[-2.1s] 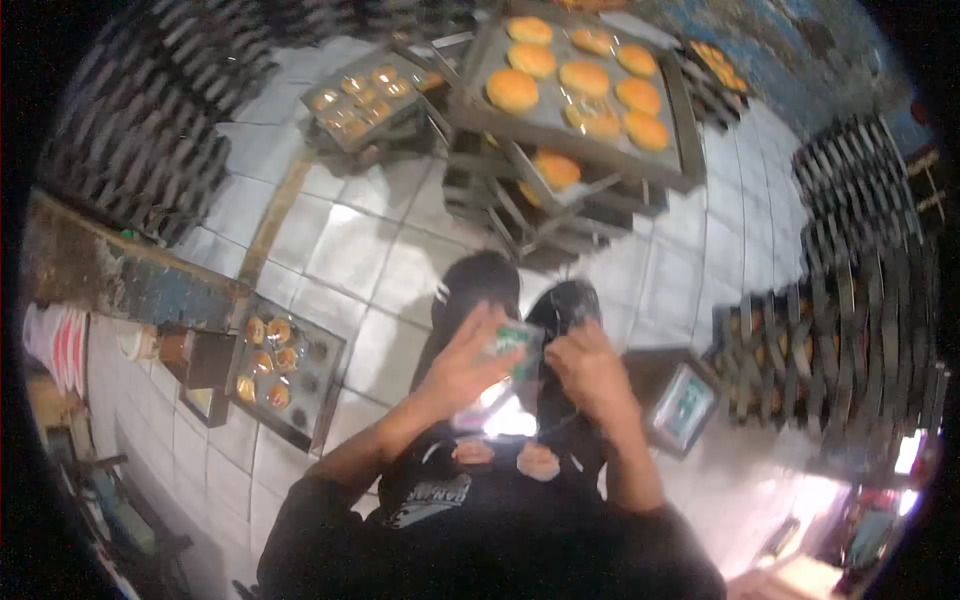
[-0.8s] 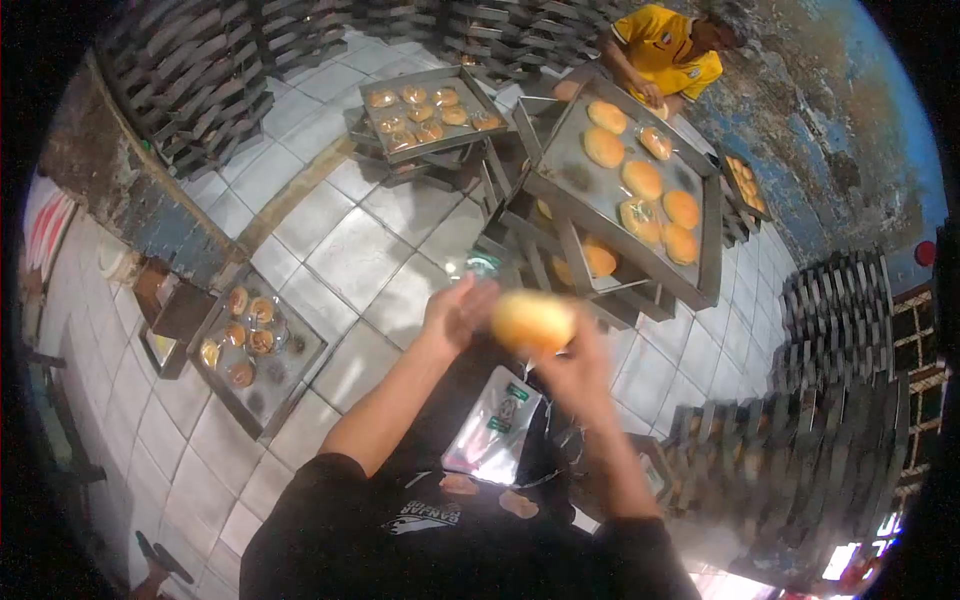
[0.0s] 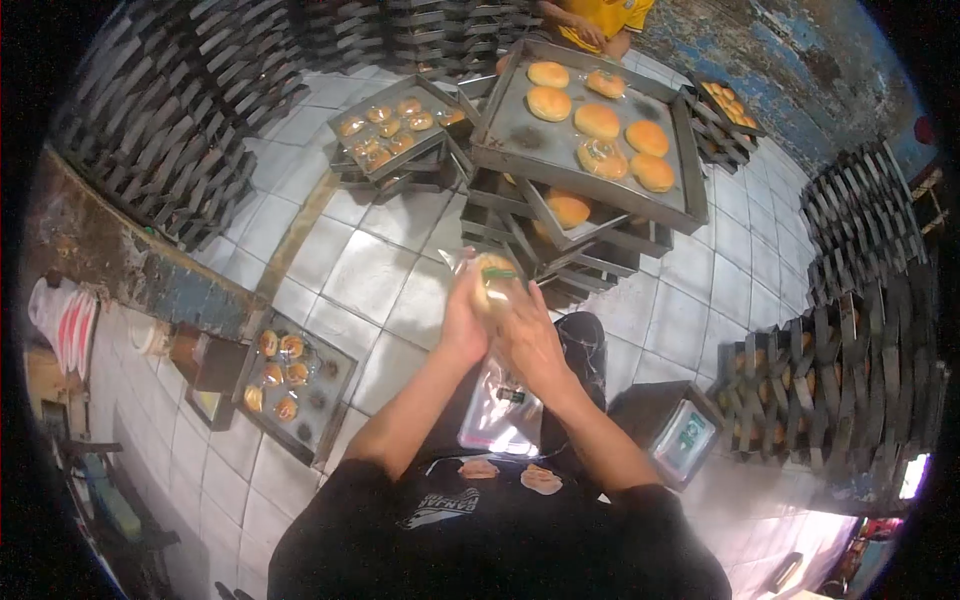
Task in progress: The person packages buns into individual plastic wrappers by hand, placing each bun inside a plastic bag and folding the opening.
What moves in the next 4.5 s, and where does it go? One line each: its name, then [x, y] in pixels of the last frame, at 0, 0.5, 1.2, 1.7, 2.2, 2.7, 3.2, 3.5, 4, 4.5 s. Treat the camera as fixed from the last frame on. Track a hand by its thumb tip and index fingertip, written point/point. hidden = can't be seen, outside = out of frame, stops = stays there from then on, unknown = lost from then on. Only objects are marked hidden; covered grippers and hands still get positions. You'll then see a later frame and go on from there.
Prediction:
round golden bun: [494, 282] [473, 274] [505, 333] [517, 301] [524, 131] stops
round golden bun: [653, 172] [653, 172] [653, 172] [653, 172] [653, 172] [653, 172] [653, 172] [653, 172] [650, 162] [542, 312]
clear wrapper with green logo: [490, 279] [478, 277] [508, 325] [518, 299] [523, 130] stops
clear wrapper with green logo: hidden hidden hidden hidden [504, 392] [519, 382] [484, 292] [500, 301] [480, 262] [510, 257]
left hand: [476, 273]/[496, 261] [429, 259]/[472, 253] [466, 275]/[474, 287] [456, 293]/[466, 294] [496, 365]/[498, 343] [500, 388]/[511, 366] [486, 337]/[498, 342] [487, 330]/[504, 336] [469, 288]/[484, 295] [507, 268]/[529, 275]
right hand: [503, 327]/[493, 290] [472, 404]/[478, 397] [520, 280]/[526, 293] [534, 319]/[529, 326] [514, 314]/[520, 289] [546, 397]/[554, 361] [617, 326]/[621, 327] [663, 141]/[659, 156] [645, 174]/[653, 165] [545, 330]/[547, 312]

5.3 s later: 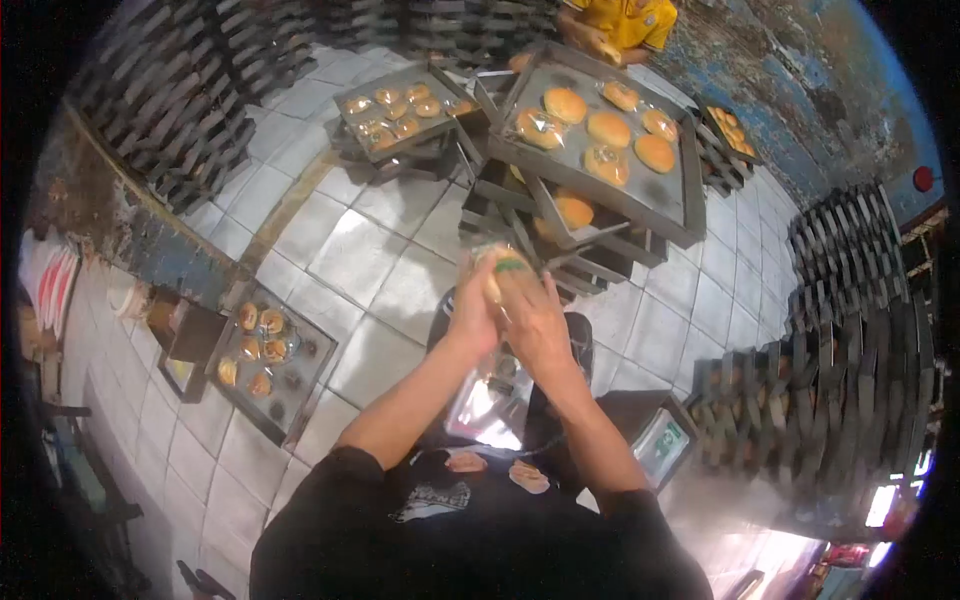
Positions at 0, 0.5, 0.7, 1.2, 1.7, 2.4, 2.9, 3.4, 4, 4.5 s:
round golden bun: [502, 274] [484, 257] [478, 265] [488, 316] [505, 332] [662, 228] [672, 188] stops
round golden bun: [607, 129] [607, 129] [607, 129] [607, 129] [607, 129] [607, 129] [607, 129] [607, 129] [599, 125] [543, 298]
clear wrapper with green logo: [501, 271] [485, 260] [481, 270] [493, 313] [508, 322] [662, 226] [672, 187] stops
clear wrapper with green logo: hidden hidden hidden hidden hidden [484, 397] [515, 370] [500, 273] [497, 272] [507, 237]
left hand: [500, 264]/[498, 255] [447, 240]/[487, 237] [446, 244]/[486, 244] [457, 270]/[489, 273] [477, 270]/[486, 286] [499, 312]/[498, 287] [504, 388]/[519, 371] [491, 299]/[497, 311] [487, 290]/[500, 296] [508, 246]/[525, 256]
right hand: [509, 306]/[507, 280] [468, 410]/[475, 403] [475, 343]/[489, 344] [512, 333]/[520, 313] [547, 274]/[549, 293] [644, 261]/[663, 239] [556, 394]/[558, 371] [633, 169]/[636, 156] [599, 127]/[622, 109] [551, 322]/[552, 305]

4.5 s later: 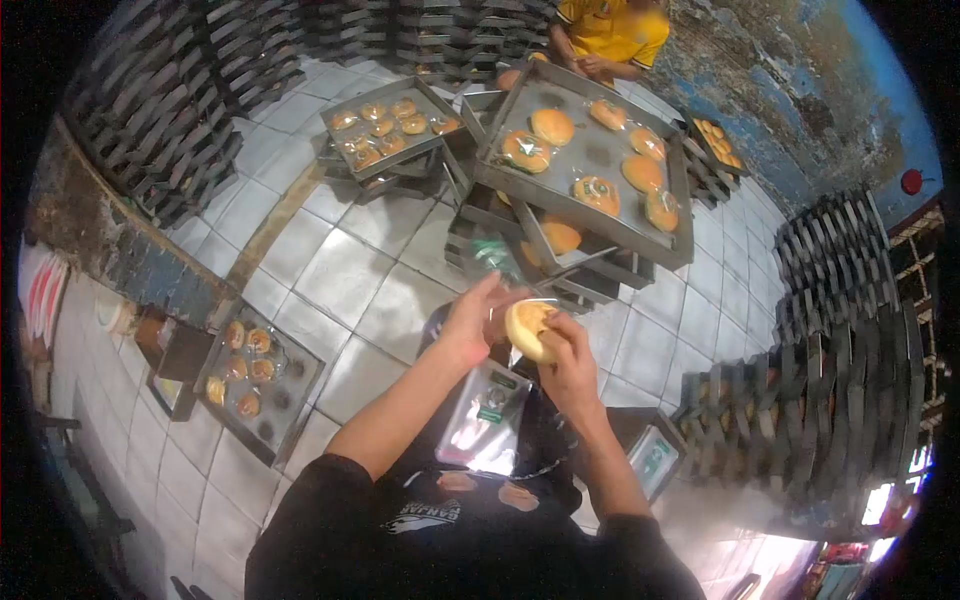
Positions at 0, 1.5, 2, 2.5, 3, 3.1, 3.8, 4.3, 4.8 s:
round golden bun: [530, 328] [487, 279] [462, 293] [496, 339] [481, 331] [481, 339] [595, 145] stops
clear wrapper with green logo: [494, 267] [488, 286] [464, 296] [495, 336] [481, 333] [482, 341] [595, 143] stops
clear wrapper with green logo: hidden hidden hidden [477, 417] [477, 417] [477, 417] [493, 392] [468, 311] [460, 307]
left hand: [495, 276]/[511, 285] [449, 270]/[491, 269] [424, 274]/[464, 272] [465, 301]/[484, 306] [443, 333]/[448, 340] [444, 337]/[450, 344] [478, 397]/[488, 381] [465, 336]/[471, 347] [456, 328]/[468, 338]
right hand: [538, 353]/[539, 338] [480, 359]/[475, 349] [488, 435]/[504, 424] [514, 322]/[518, 321] [515, 345]/[518, 364] [508, 357]/[507, 373] [517, 396]/[522, 370] [569, 122]/[565, 125] [539, 126]/[555, 118]

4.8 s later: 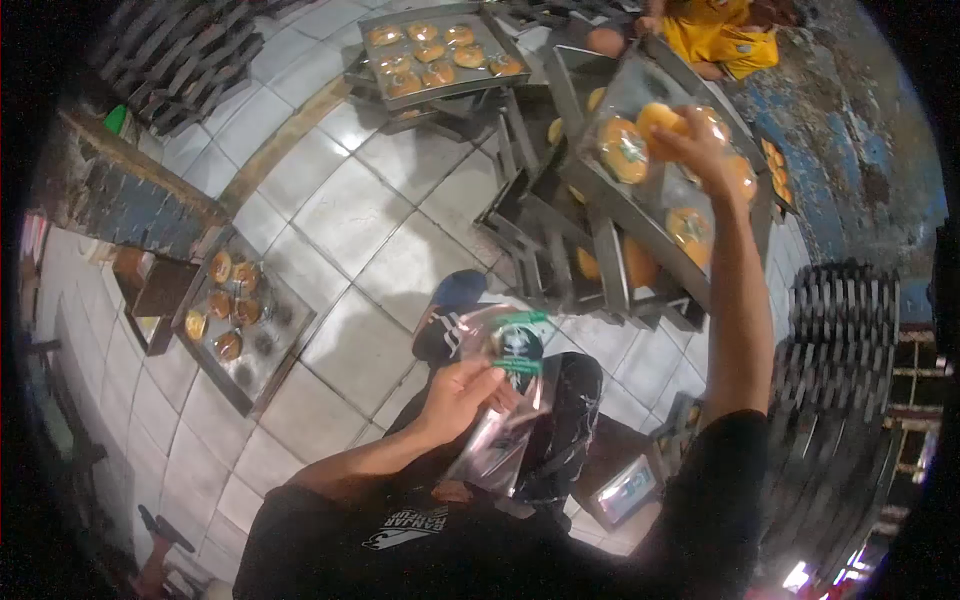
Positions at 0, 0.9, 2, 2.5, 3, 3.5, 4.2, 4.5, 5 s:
round golden bun: [660, 124] [498, 357] [519, 301] [477, 285] [500, 347] [523, 382] [503, 346] [615, 289] [663, 117]
clear wrapper with green logo: [507, 348] [505, 316] [521, 308] [479, 291] [500, 356] [526, 376] [503, 348] [617, 287] [663, 115]
clear wrapper with green logo: hidden hidden hidden hidden hidden [497, 462] [497, 462] [497, 462] [518, 445]
left hand: [496, 370]/[506, 380] [502, 343]/[530, 343] [478, 298]/[535, 300] [451, 296]/[499, 294] [482, 359]/[527, 362] [531, 358]/[537, 368] [467, 366]/[467, 372] [529, 353]/[540, 349] [498, 464]/[518, 458]
right hand: [656, 127]/[671, 120] [512, 428]/[522, 408] [490, 519]/[493, 516] [512, 520]/[527, 519] [539, 467]/[555, 459] [569, 402]/[562, 398] [547, 402]/[537, 411] [654, 391]/[647, 376] [542, 466]/[555, 446]

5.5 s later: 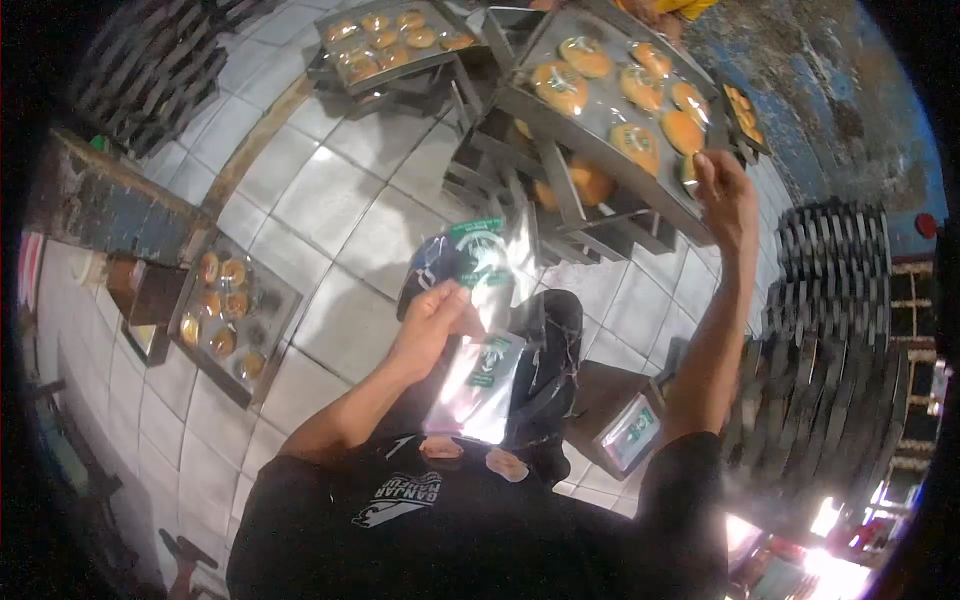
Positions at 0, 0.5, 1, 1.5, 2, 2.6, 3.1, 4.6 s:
round golden bun: [682, 132] [682, 132] [682, 132] [682, 132] [693, 119] [551, 307] [498, 262] [484, 297]
clear wrapper with green logo: [480, 262] [479, 257] [475, 265] [476, 272] [467, 225] [532, 239] [491, 249] [483, 295]
metal baking tray: [624, 109] [648, 99] [620, 107] [621, 111] [620, 100] stops
left hand: [463, 289]/[471, 302] [465, 288]/[473, 303] [464, 290]/[469, 303] [466, 289]/[474, 302] [451, 257]/[467, 259] [518, 257]/[540, 265] [481, 243]/[505, 233] [435, 295]/[439, 300]
right hand: [690, 165]/[696, 161] [684, 128]/[686, 132] [639, 170]/[645, 162] [700, 109]/[709, 126] [686, 116]/[698, 104] [546, 331]/[558, 310] [506, 311]/[499, 275] [528, 316]/[523, 335]

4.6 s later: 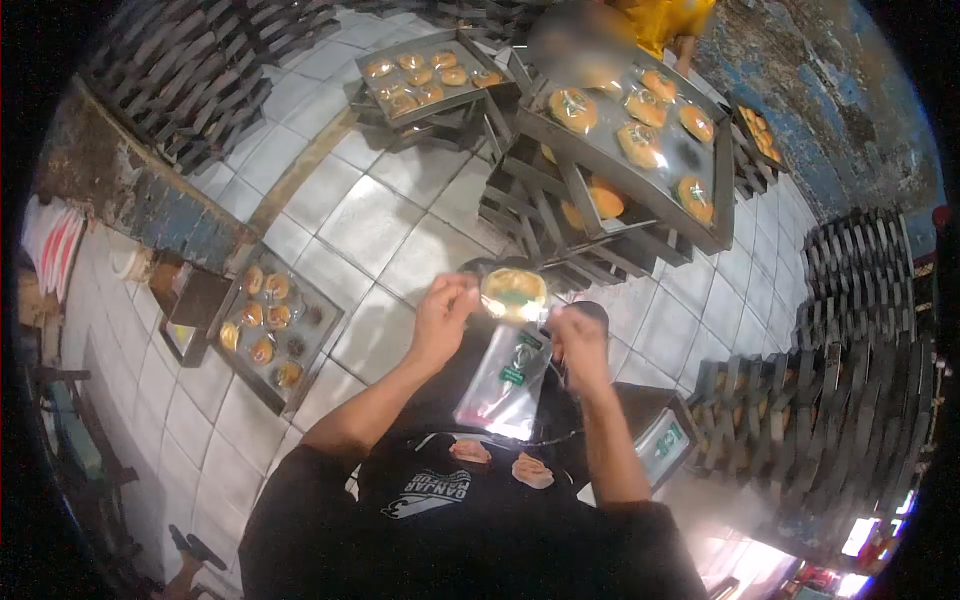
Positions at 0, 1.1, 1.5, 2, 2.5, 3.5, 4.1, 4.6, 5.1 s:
round golden bun: [605, 201] [605, 201] [605, 184] [565, 271] [513, 292] [511, 241] [526, 302] [508, 299] [500, 322]
clear wrapper with green logo: [506, 382] [567, 333] [458, 245] [500, 217] [516, 247] [512, 246] [526, 295] [508, 301] [503, 317]
left hand: [472, 291]/[475, 298] [523, 351]/[528, 354] [451, 272]/[462, 274] [496, 219]/[500, 224] [512, 256]/[540, 265] [470, 219]/[515, 219] [505, 257]/[522, 258] [469, 292]/[472, 301] [475, 282]/[515, 273]
right hand: [553, 311]/[550, 330] [638, 313]/[647, 301] [598, 177]/[615, 182] [561, 291]/[586, 253] [528, 314]/[535, 285] [499, 339]/[514, 337] [562, 276]/[563, 278] [544, 324]/[537, 336] [529, 339]/[538, 307]

